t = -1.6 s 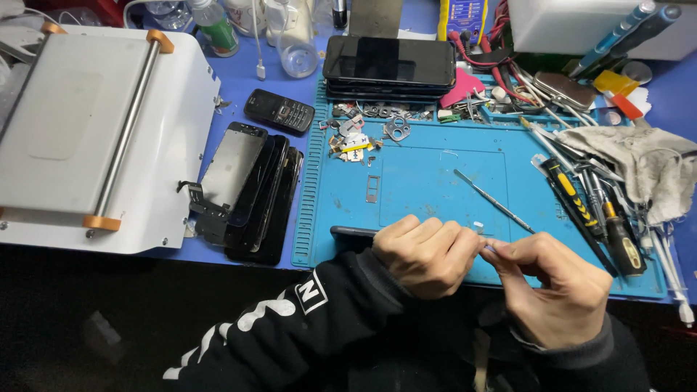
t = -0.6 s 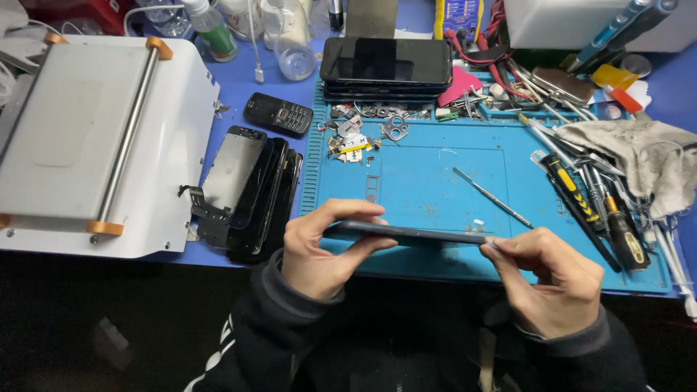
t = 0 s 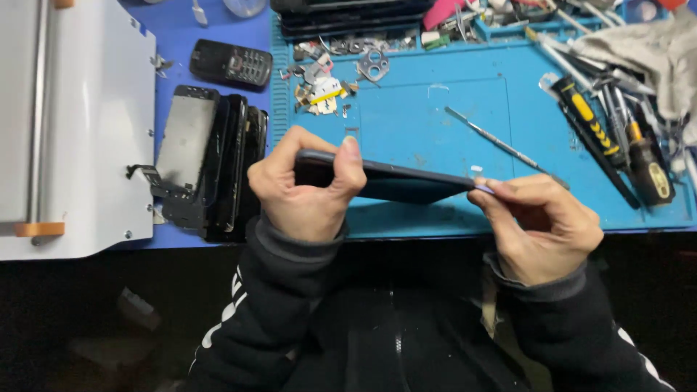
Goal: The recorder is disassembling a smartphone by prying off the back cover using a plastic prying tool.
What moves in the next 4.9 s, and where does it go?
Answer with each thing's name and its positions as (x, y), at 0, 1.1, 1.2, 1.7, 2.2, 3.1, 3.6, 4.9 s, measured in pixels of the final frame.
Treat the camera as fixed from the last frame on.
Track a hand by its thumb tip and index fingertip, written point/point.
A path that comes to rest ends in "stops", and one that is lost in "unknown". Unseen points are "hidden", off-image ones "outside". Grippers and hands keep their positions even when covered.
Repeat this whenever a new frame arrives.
dark blue smartphone: (388, 180) (387, 180) (384, 180) (377, 181) (372, 172) (368, 170) (367, 174) (374, 168)
purple plastic pry pick: (482, 188) (478, 185) (475, 185) (472, 189) (469, 195) (469, 189) (469, 192) (474, 196)
left hand: (355, 142)/(334, 164) (356, 143)/(329, 165) (355, 143)/(326, 163) (367, 159)/(317, 135) (418, 172)/(362, 152) (413, 165)/(359, 151) (415, 170)/(365, 149) (411, 165)/(359, 136)
right hand: (479, 193)/(498, 193) (476, 190)/(490, 178) (475, 192)/(485, 181) (470, 196)/(480, 186) (462, 196)/(477, 186) (462, 195)/(480, 191) (461, 196)/(476, 188) (464, 198)/(492, 209)

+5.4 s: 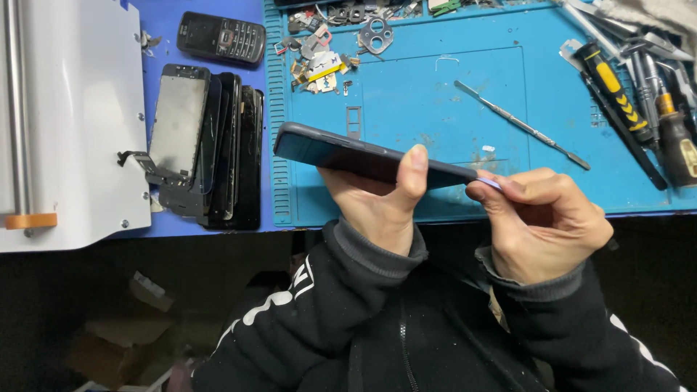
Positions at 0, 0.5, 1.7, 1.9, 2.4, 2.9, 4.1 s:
purple plastic pry pick: (489, 182) (481, 181) (464, 175) (443, 175) (481, 182) stops
left hand: (422, 157)/(365, 135) (422, 160)/(352, 132) (416, 151)/(351, 131) (423, 153)/(357, 130) (420, 153)/(365, 132) (419, 151)/(362, 126) (424, 151)/(359, 123)
right hand: (481, 183)/(503, 201) (472, 177)/(495, 188) (460, 174)/(479, 170) (447, 169)/(455, 168) (475, 181)/(496, 176) (474, 181)/(493, 169) (477, 181)/(495, 167)

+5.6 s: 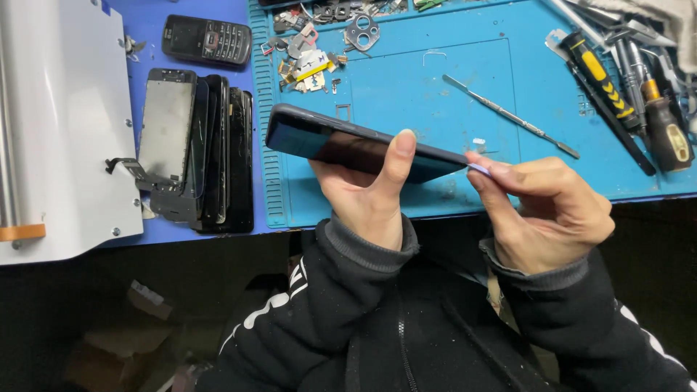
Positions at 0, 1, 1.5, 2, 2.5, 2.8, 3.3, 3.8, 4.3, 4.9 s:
purple plastic pry pick: (479, 169) (475, 167) (472, 162) (470, 158) (477, 161) (472, 159) (475, 165) (494, 170) (483, 174) (481, 168)
left hand: (408, 140)/(361, 121) (409, 145)/(338, 115) (408, 141)/(339, 118) (403, 139)/(336, 120) (409, 140)/(342, 117) (422, 143)/(341, 117) (405, 142)/(352, 120) (406, 136)/(342, 106) (409, 141)/(351, 118) (409, 142)/(349, 121)
right hand: (478, 171)/(501, 168) (465, 166)/(494, 187) (466, 155)/(490, 173) (459, 160)/(480, 163) (466, 159)/(495, 175) (464, 153)/(492, 166) (475, 167)/(497, 161) (491, 173)/(518, 164) (476, 174)/(508, 180) (467, 164)/(494, 180)

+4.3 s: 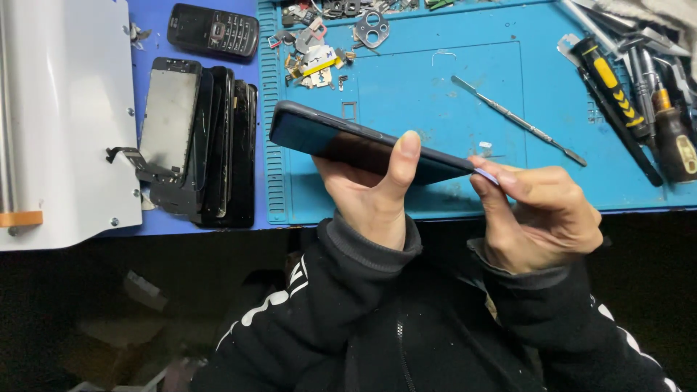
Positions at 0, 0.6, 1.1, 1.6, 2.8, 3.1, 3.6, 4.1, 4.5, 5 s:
dark blue smartphone: (369, 146) (366, 146) (365, 147) (366, 145) (361, 152) (349, 149) (353, 157) (355, 155) stops
purple plastic pry pick: (486, 175) (484, 169) (478, 173) (465, 171) (436, 172) (440, 171) (444, 174) (448, 173) (450, 167) (453, 167)
left hand: (413, 140)/(355, 115) (413, 141)/(352, 118) (417, 145)/(351, 118) (420, 142)/(351, 113) (410, 160)/(354, 121) (300, 131)/(250, 92) (295, 115)/(306, 117) (299, 111)/(310, 114) (301, 108)/(316, 105) (305, 107)/(306, 127)
right hand: (479, 175)/(511, 183) (470, 165)/(497, 182) (469, 165)/(496, 180) (464, 162)/(484, 171) (437, 166)/(450, 176) (436, 167)/(457, 176) (440, 166)/(457, 169) (441, 166)/(462, 173) (444, 161)/(463, 168) (448, 160)/(469, 164)

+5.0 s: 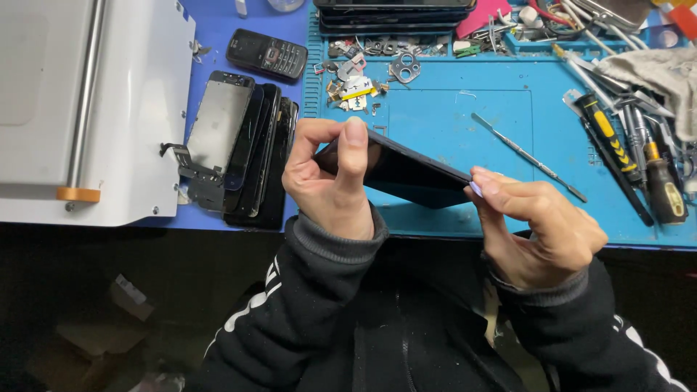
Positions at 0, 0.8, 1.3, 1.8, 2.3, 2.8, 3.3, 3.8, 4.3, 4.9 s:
dark blue smartphone: (394, 169) (403, 170) (409, 174) (409, 173) (416, 175) (394, 173) (410, 172) (413, 170) (398, 171) (393, 170)
purple plastic pry pick: (476, 188) (456, 174) (458, 177) (453, 173) (464, 178) (458, 175) (490, 185) (470, 187) (480, 180) (469, 179)
left hand: (356, 125)/(350, 143) (390, 135)/(378, 140) (403, 140)/(389, 144) (406, 139)/(390, 144) (414, 141)/(396, 147) (418, 146)/(398, 151) (397, 136)/(386, 141) (407, 136)/(393, 145) (428, 146)/(408, 151) (425, 144)/(403, 156)
right hand: (471, 183)/(491, 186) (450, 170)/(471, 175) (451, 172)/(476, 178) (448, 168)/(473, 180) (459, 174)/(479, 179) (454, 173)/(485, 180) (477, 180)/(514, 176) (462, 178)/(493, 187) (474, 181)/(504, 182) (460, 171)/(490, 186)

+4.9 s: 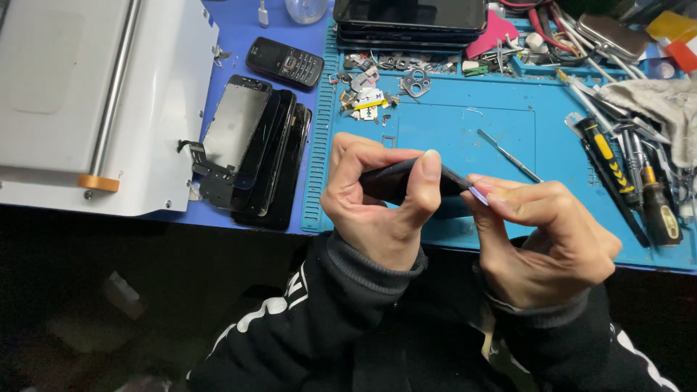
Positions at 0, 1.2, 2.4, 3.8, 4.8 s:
dark blue smartphone: (406, 183) (410, 184) (410, 188) (431, 185) (418, 193)
purple plastic pry pick: (478, 195) (482, 192) (480, 189) (474, 181) (486, 193)
left hand: (439, 160)/(416, 170) (446, 168)/(430, 162) (441, 164)/(427, 169) (423, 151)/(424, 156) (452, 169)/(433, 175)
right hand: (469, 188)/(499, 202) (473, 185)/(509, 195) (471, 179)/(505, 197) (468, 179)/(496, 180) (476, 182)/(510, 201)

